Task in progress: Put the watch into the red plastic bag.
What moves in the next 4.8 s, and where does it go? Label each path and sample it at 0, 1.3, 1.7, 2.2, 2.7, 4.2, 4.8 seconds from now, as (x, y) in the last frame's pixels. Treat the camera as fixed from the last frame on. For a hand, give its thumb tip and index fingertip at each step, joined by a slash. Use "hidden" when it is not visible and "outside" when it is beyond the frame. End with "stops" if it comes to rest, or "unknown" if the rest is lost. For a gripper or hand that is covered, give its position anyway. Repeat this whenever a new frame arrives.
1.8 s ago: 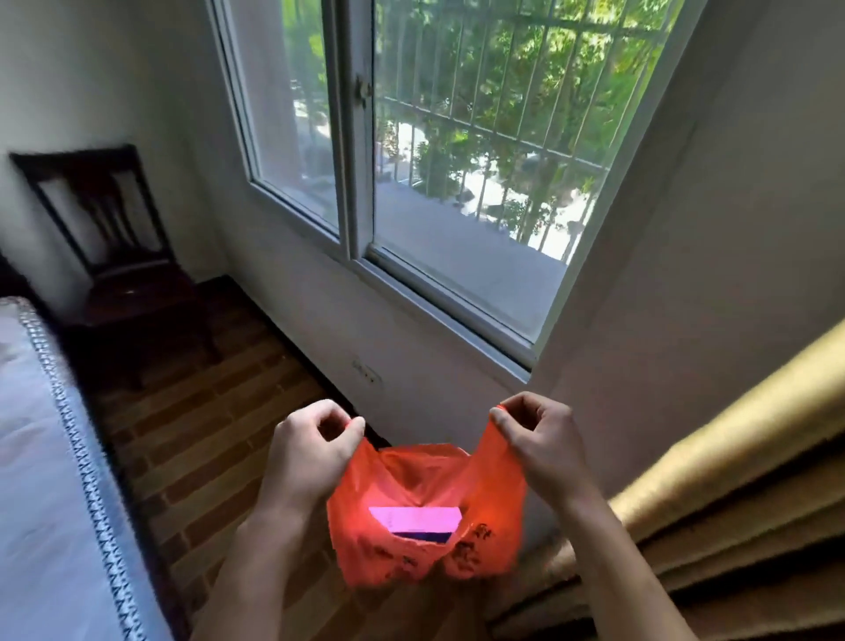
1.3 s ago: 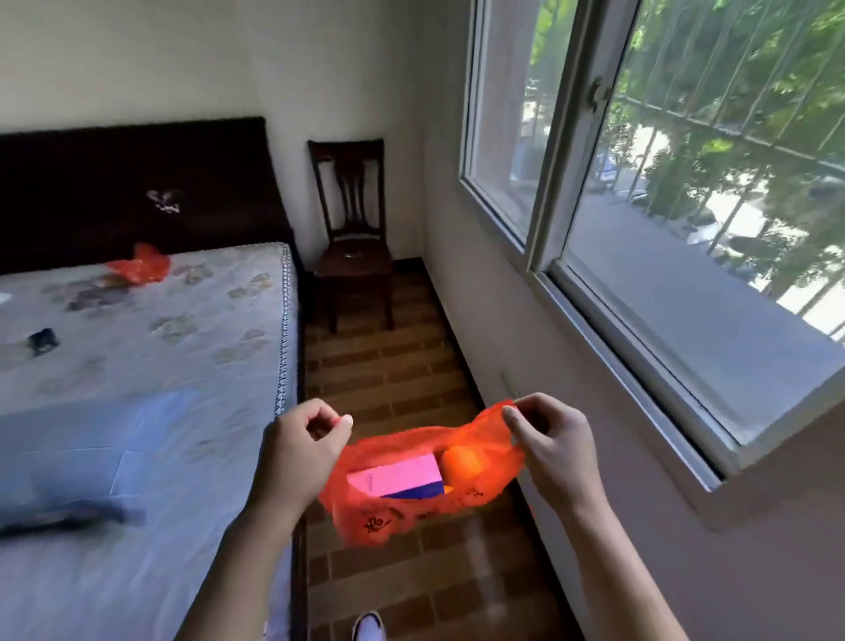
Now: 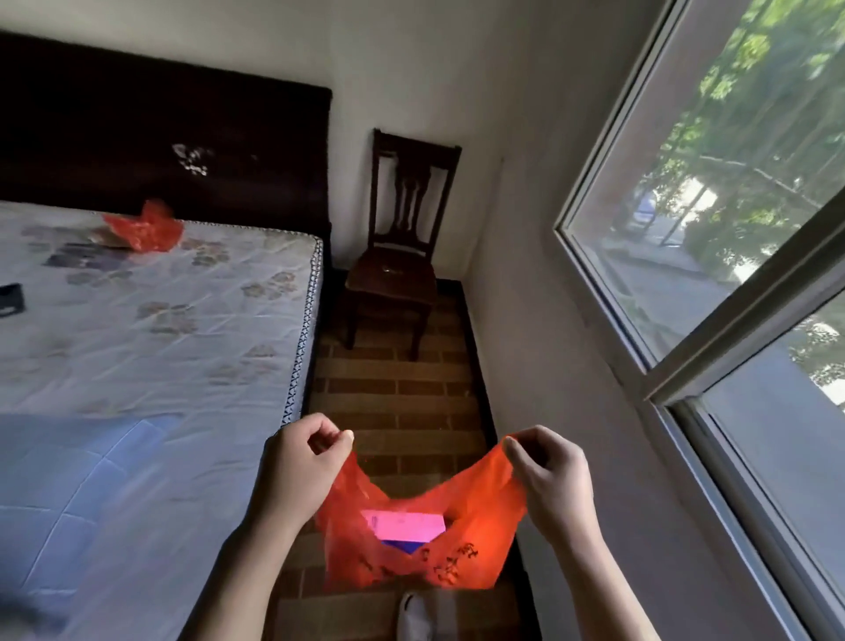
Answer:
red plastic bag with groceries and a pink box: (420, 531) (338, 500) (331, 532) (329, 523) (329, 536) (341, 551) (348, 542)
left hand: (348, 433)/(334, 454) (314, 527)/(310, 537) (328, 559)/(322, 566) (318, 539)/(308, 557) (325, 554)/(339, 537) (339, 584)/(331, 583) (349, 561)/(345, 557)
right hand: (506, 444)/(506, 456) (357, 445)/(356, 448) (339, 481)/(342, 484) (326, 483)/(333, 487) (335, 527)/(322, 505) (364, 568)/(342, 536) (391, 554)/(390, 535)

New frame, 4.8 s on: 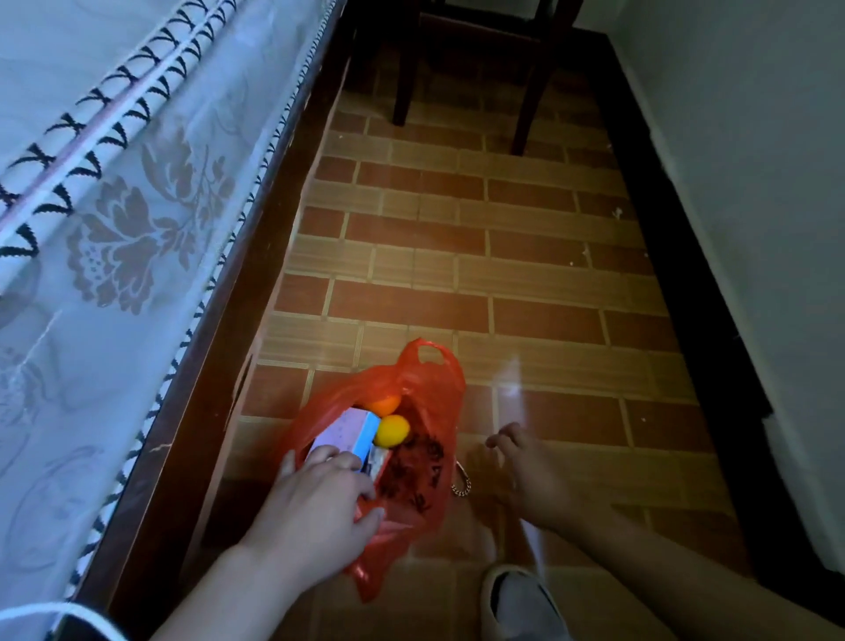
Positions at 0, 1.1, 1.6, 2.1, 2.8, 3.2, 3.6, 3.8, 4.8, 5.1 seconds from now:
red plastic bag with groceries and a pink box: (389, 449) (375, 457) (368, 449) (388, 445) (364, 403) (359, 415) (360, 435) (364, 433) (353, 415) (361, 402)
beaded bracelet: (461, 480) (399, 424) (380, 437) (345, 460) (345, 460) (345, 460) (345, 460) (345, 460) hidden hidden
left hand: (389, 500)/(378, 486) (364, 529)/(371, 514) (345, 511)/(355, 505) (356, 486)/(357, 481) (277, 363)/(302, 347) (294, 379)/(318, 368) unknown
right hand: (487, 485)/(486, 444) (414, 432)/(407, 414) (402, 434)/(392, 424) (413, 367)/(427, 314) (405, 315)/(404, 338) (393, 347)/(405, 354) (420, 432)/(432, 388) (445, 380)/(443, 397) (420, 335)/(436, 353) (455, 307)/(458, 327)

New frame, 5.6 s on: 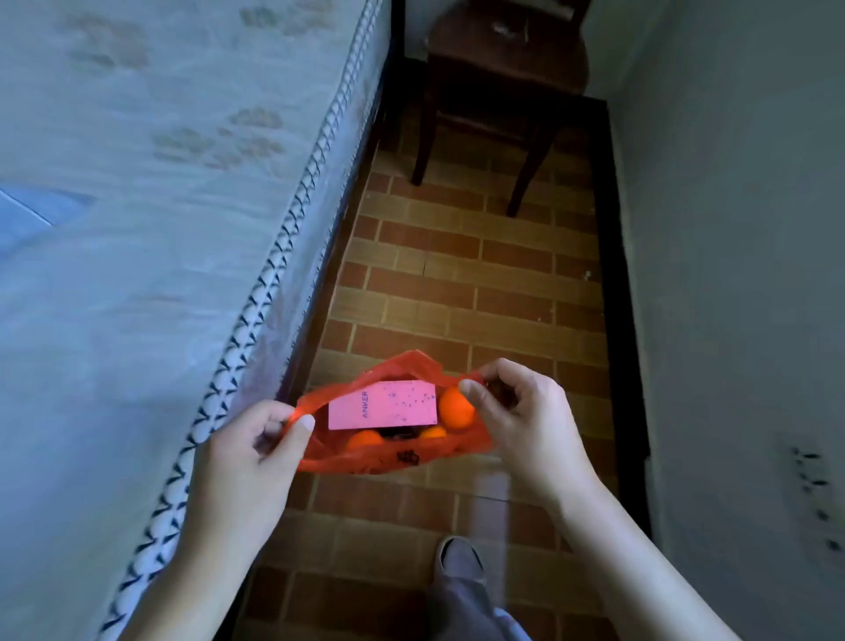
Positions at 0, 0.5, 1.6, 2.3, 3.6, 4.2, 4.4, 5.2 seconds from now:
red plastic bag with groceries and a pink box: (389, 416) hidden hidden hidden outside outside outside outside

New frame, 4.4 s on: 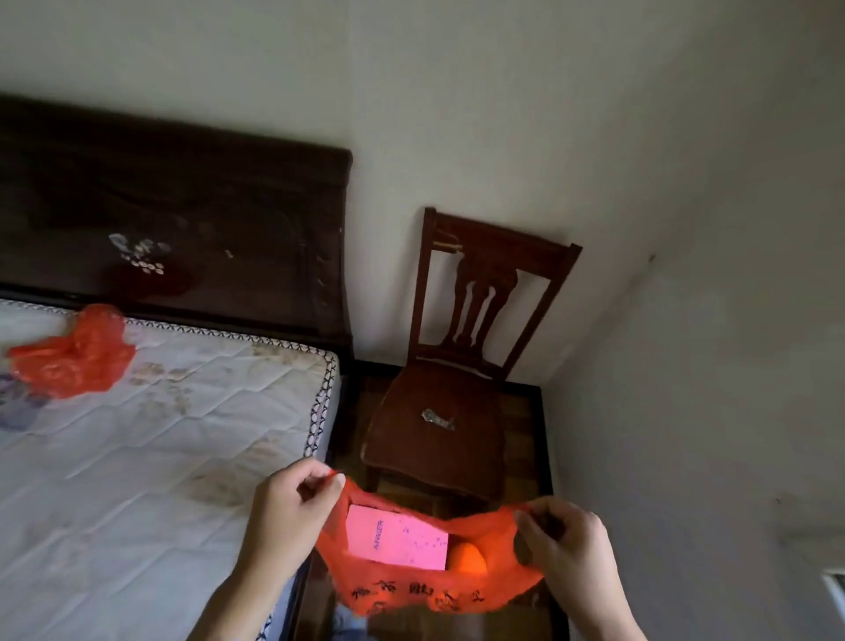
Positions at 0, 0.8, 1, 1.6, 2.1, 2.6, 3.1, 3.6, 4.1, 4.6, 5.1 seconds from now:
red plastic bag with groceries and a pink box: (422, 555) (399, 507) (396, 520) (390, 521) (393, 527) (397, 531) (395, 527) (401, 533) stops
left hand: (339, 482)/(334, 495) (361, 491)/(356, 495) (365, 507)/(361, 512) (373, 516)/(360, 520) (367, 524)/(379, 515) (381, 542)/(386, 536) (387, 552)/(385, 554) (392, 558)/(387, 560) (390, 520)/(396, 514) (380, 562)/(384, 521) (389, 549)/(396, 535)
right hand: (517, 522)/(518, 533) (443, 509)/(449, 518) (435, 528)/(436, 533) (415, 521)/(420, 524) (400, 518)/(403, 497) (416, 535)/(410, 528) (400, 535)/(398, 525) (419, 555)/(420, 552) (408, 554)/(397, 520) (430, 553)/(409, 528) (406, 553)/(397, 533)

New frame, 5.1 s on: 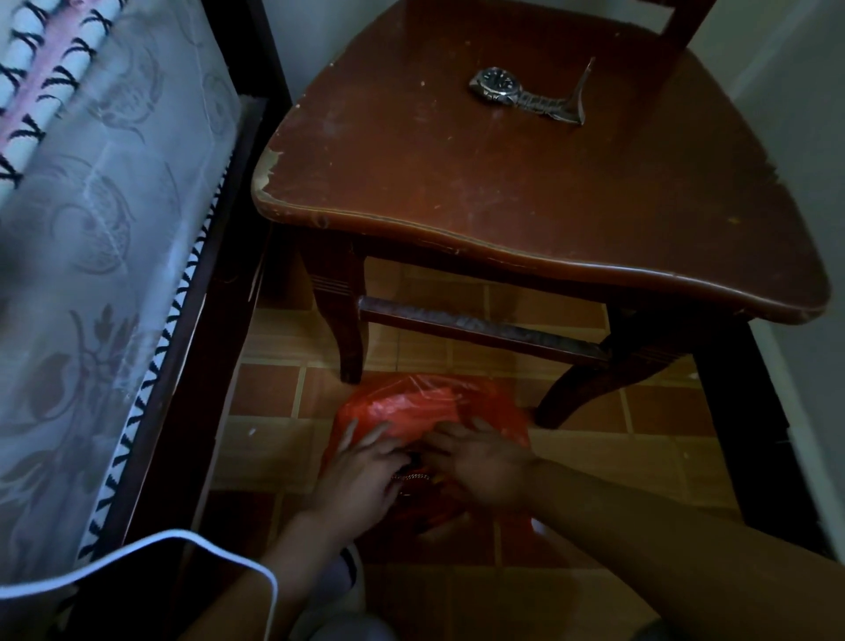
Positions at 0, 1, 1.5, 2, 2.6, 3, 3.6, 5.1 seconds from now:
red plastic bag with groceries and a pink box: (425, 456) (414, 452) (449, 407) stops
silver metal wristwatch: (522, 95) (522, 95) (522, 95) (522, 95) (523, 101) (539, 145) (537, 165) (431, 330)
left hand: (402, 483)/(417, 451) (402, 414)/(391, 353) (407, 283)/(402, 215) (492, 84)/(494, 10) (500, 138)/(495, 101) (506, 160)/(496, 127) (525, 178)/(514, 114) (444, 373)/(453, 293)
right hand: (445, 491)/(417, 447) (482, 486)/(443, 379) (480, 403)/(444, 279) (563, 156)/(566, 37) (568, 119)/(559, 97) (590, 171)/(577, 157) (544, 168)/(548, 127) (446, 353)/(446, 332)

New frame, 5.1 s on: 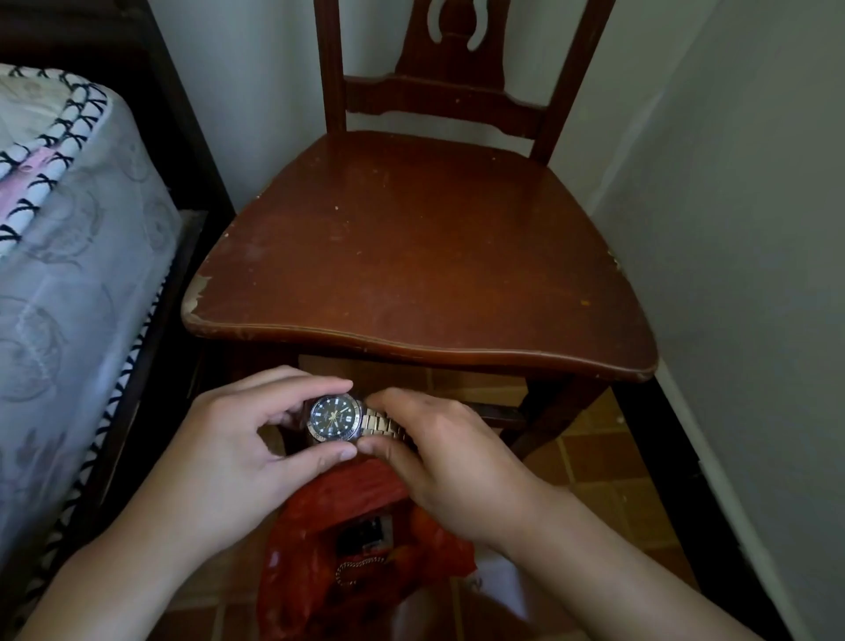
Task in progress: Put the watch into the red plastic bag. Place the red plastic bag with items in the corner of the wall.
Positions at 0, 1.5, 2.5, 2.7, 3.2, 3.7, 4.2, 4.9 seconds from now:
red plastic bag with groceries and a pink box: (359, 545) (359, 545) (366, 530) (367, 528) (351, 525) (355, 513) (356, 514) (342, 526)
silver metal wristwatch: (349, 419) (345, 474) hidden hidden hidden hidden hidden hidden
left hand: (355, 460)/(359, 388) (338, 479)/(342, 457) outside/(289, 528) (295, 569)/(300, 559) (294, 460)/(300, 495) (302, 461)/(304, 437) (290, 468)/(289, 429) (301, 443)/(267, 475)
right hand: (361, 440)/(363, 419) (366, 476)/(364, 480) (377, 519)/(372, 520) (380, 532)/(371, 525) (375, 517)/(342, 490) (360, 523)/(345, 484) (362, 535)/(337, 464) (434, 528)/(448, 490)

